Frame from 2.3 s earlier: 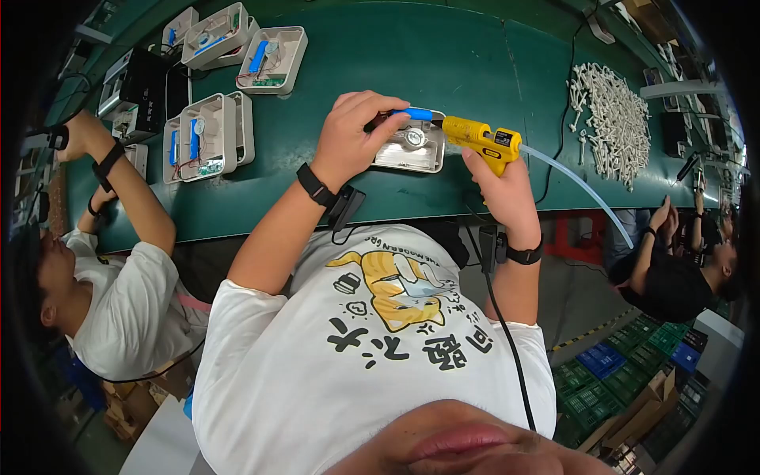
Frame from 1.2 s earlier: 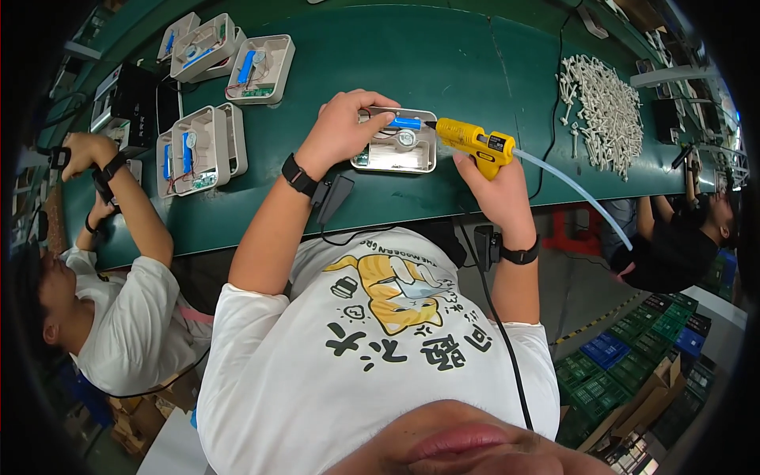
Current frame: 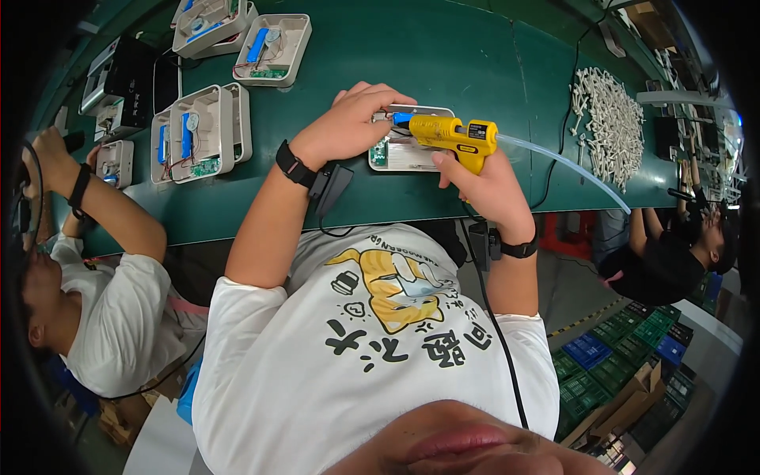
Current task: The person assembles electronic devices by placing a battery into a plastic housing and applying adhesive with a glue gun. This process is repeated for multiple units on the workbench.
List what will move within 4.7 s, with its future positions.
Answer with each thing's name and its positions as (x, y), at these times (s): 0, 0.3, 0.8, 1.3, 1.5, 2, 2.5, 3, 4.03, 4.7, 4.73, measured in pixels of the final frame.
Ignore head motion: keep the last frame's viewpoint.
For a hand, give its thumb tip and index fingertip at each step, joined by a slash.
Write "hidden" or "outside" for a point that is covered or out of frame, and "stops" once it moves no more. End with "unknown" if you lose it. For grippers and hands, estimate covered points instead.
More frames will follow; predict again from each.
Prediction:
yellow hot glue gun: (457, 137) (462, 135) (488, 137) (544, 173) (539, 164) (542, 163) (548, 164) (552, 166) (544, 160) (472, 126) (468, 125)
white plastic housing: (410, 139) (409, 138) (435, 139) (510, 22) outside (536, 2) stops
white plastic housing: hidden hidden outside outside outside outside (439, 53) (427, 87) (415, 125) stops
blue cylindrical battery: (406, 118) (404, 117) (462, 123) (524, 11) outside outside stops
blue cylindrical battery: hidden hidden outside outside outside outside (477, 58) (468, 75) (458, 110) (420, 81) (420, 81)
left hand: (386, 122)/(411, 106) (383, 125)/(410, 106) (357, 117)/(373, 105) (436, 3)/(432, 2) outside outside (415, 97)/(414, 81) (390, 62)/(388, 47) (411, 111)/(406, 99) (400, 92)/(391, 73) (398, 91)/(390, 72)
right hand: (434, 157)/(438, 154) (437, 153)/(443, 147) (478, 160)/(477, 142) (527, 178)/(527, 162) (524, 173)/(522, 164) (527, 174)/(526, 167) (534, 172)/(531, 165) (539, 172)/(535, 163) (531, 169)/(526, 162) (459, 141)/(456, 134) (454, 140)/(452, 131)

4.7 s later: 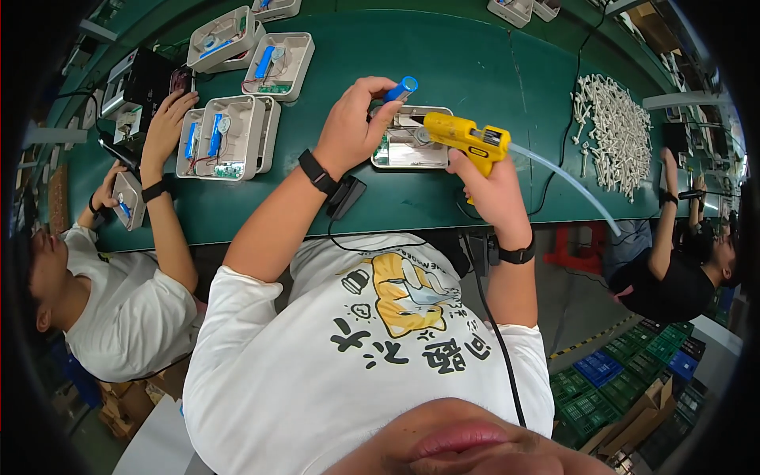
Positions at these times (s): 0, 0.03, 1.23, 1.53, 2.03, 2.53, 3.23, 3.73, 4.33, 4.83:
yellow hot glue gun: (470, 139) (466, 138) (491, 144) (497, 148) (492, 136) (495, 149) (486, 140) (459, 136) (477, 136) (539, 170)
white plastic housing: (411, 138) (411, 138) (411, 138) (411, 138) (414, 140) (413, 139) (413, 141) (413, 143) (410, 141) (445, 24)
blue cylindrical battery: (400, 91) (400, 92) (415, 112) (419, 123) (420, 123) (417, 121) (409, 121) (402, 124) (406, 121) (434, 13)
left hand: (398, 106)/(390, 88) (397, 106)/(389, 87) (414, 116)/(407, 104) (419, 127)/(413, 114) (411, 114)/(409, 105) (413, 115)/(410, 109) (404, 118)/(415, 113) (393, 131)/(416, 112) (385, 120)/(403, 108) (413, 31)/(414, 18)
right hand: (456, 154)/(454, 147) (452, 153)/(450, 145) (471, 152)/(473, 150) (477, 158)/(478, 157) (470, 146)/(472, 144) (475, 159)/(476, 153) (468, 157)/(466, 152) (440, 153)/(441, 155) (461, 152)/(457, 148) (523, 178)/(521, 175)

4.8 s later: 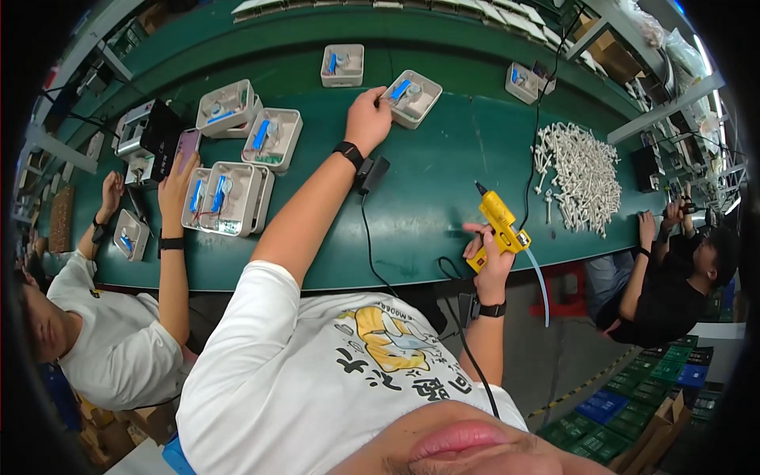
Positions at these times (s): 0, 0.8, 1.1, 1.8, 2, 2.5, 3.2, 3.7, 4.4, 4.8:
yellow hot glue gun: (500, 223) (504, 222) (509, 222) (509, 223) (508, 221) (426, 239) (415, 233) (444, 242) stops
white plastic housing: (411, 99) (517, 82) stops
white plastic housing: (342, 65) (388, 104) (379, 224) (373, 240) stops
blue cylindrical battery: (400, 90) (441, 57) stops
blue cylindrical battery: (332, 63) (380, 94) (386, 209) (379, 224) (382, 223) (343, 191) (357, 196) (374, 220) stops
left hand: (386, 107)/(387, 94) (379, 134)/(370, 119) (357, 245)/(354, 231) (363, 221)/(362, 218) (364, 221)/(363, 216) (351, 205)/(343, 195) (353, 210)/(352, 197) (363, 214)/(366, 207) (364, 220)/(357, 213) (363, 220)/(363, 213)
right hand: (486, 233)/(484, 230) (492, 232)/(487, 228) (496, 232)/(489, 228) (499, 230)/(493, 225) (497, 230)/(490, 225) (414, 255)/(407, 245) (400, 251)/(399, 247) (426, 256)/(428, 253) (428, 253)/(426, 248) (421, 259)/(427, 256)

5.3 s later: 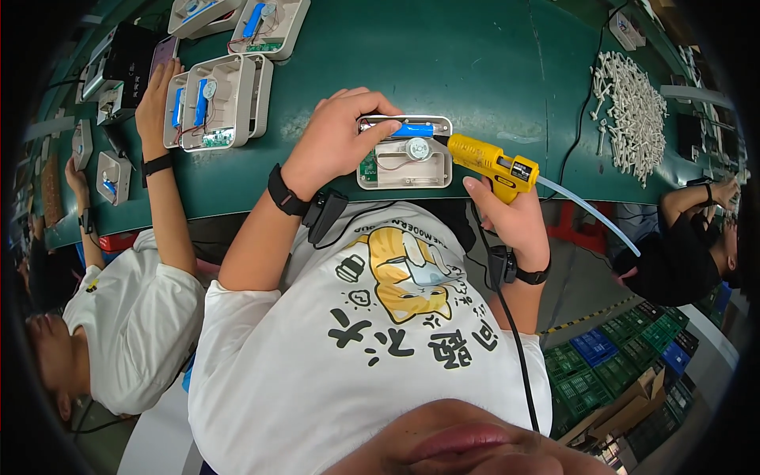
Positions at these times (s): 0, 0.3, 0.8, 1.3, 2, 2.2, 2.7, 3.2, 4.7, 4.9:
yellow hot glue gun: (495, 165) (496, 169) (459, 152) (464, 143) (506, 155) (511, 150) (542, 146) (536, 144) (532, 116) (537, 116)
white plastic housing: (405, 152) (405, 153) (408, 150) (407, 147) (405, 146) (402, 143) (387, 97) outside stops
white plastic housing: (215, 102) (215, 102) (215, 102) (215, 102) (215, 102) (215, 102) (215, 102) (215, 102) (419, 152) (434, 149)
blue cylindrical battery: (412, 131) (412, 130) (406, 126) (402, 124) (408, 124) (406, 123) (390, 80) outside stops
blue cylindrical battery: (201, 102) (201, 102) (201, 102) (201, 102) (201, 102) (201, 102) (201, 102) (201, 102) (397, 118) (392, 109)
left hand: (395, 128)/(394, 120) (396, 127)/(397, 118) (377, 139)/(404, 118) (375, 141)/(404, 117) (389, 123)/(406, 114) (387, 125)/(402, 114) (401, 142)/(388, 68) (399, 13)/outside (361, 123)/(366, 105) (364, 111)/(368, 99)
right hand: (467, 185)/(479, 190) (468, 190)/(483, 193) (434, 184)/(449, 177) (437, 174)/(452, 169) (488, 179)/(488, 177) (493, 174)/(489, 169) (533, 163)/(521, 151) (522, 162)/(514, 150) (519, 128)/(515, 107) (524, 126)/(518, 114)

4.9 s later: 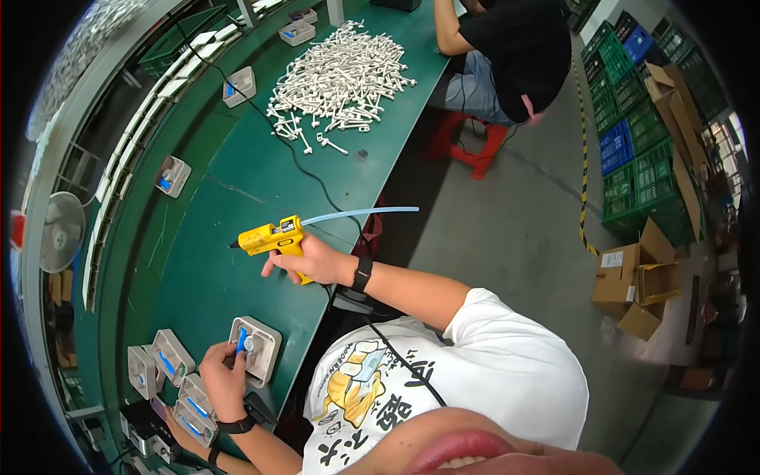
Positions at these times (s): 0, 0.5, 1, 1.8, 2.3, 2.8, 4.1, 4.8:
yellow hot glue gun: (274, 239) (277, 236) (273, 238) (278, 242) (274, 301) (265, 302) (286, 272) (293, 275)
white plastic housing: (253, 350) (253, 350) (253, 350) (253, 350) (253, 350) (253, 350) (253, 350) (261, 337)
blue cylindrical battery: (242, 340) (244, 340) (225, 349) (218, 332) (217, 316) (220, 316) (244, 327) (256, 321)
left hand: (239, 353)/(234, 346) (243, 354)/(235, 349) (235, 357)/(231, 355) (225, 339)/(217, 336) (227, 322)/(221, 321) (229, 320)/(223, 318) (253, 326)/(244, 324) (255, 324)/(252, 317)
right hand: (274, 259)/(270, 255) (275, 256)/(272, 254) (272, 262)/(270, 259) (278, 265)/(267, 258) (280, 323)/(275, 313) (271, 323)/(274, 313) (290, 295)/(299, 289) (291, 299)/(300, 289)

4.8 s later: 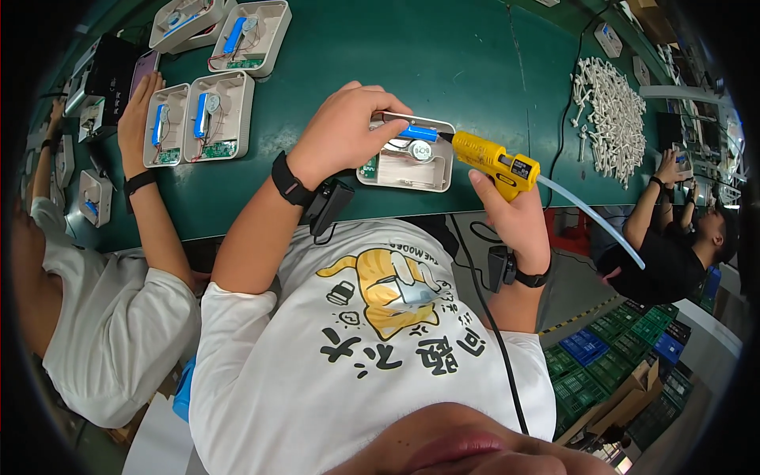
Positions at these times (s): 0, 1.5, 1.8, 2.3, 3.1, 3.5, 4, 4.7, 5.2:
yellow hot glue gun: (499, 164) (463, 161) (485, 159) (477, 147) (478, 142) (510, 147) (532, 152) (542, 154) (540, 146)
white plastic housing: (405, 152) (407, 157) (406, 156) (405, 157) (405, 156) (396, 154) outside stops
white plastic housing: (251, 39) (251, 39) (251, 39) (251, 39) (251, 39) (251, 39) (251, 39) (296, 36) (359, 164)
blue cylindrical battery: (417, 133) (409, 135) (405, 134) (402, 135) (403, 133) (398, 133) outside stops
blue cylindrical battery: (234, 36) (234, 36) (234, 36) (234, 36) (234, 36) (234, 36) (234, 36) (279, 30) (361, 144)
left hand: (399, 128)/(401, 118) (377, 147)/(412, 120) (370, 145)/(413, 118) (373, 142)/(413, 117) (377, 143)/(413, 117) (362, 122)/(383, 109) (337, 60)/(338, 26) (305, 72)/(293, 57) (346, 167)/(336, 164)
right hand: (475, 172)/(475, 170) (437, 176)/(437, 166) (466, 175)/(458, 162) (451, 168)/(454, 149) (449, 169)/(459, 154) (480, 168)/(484, 152) (515, 160)/(511, 152) (527, 161)/(520, 154) (528, 156)/(521, 148)

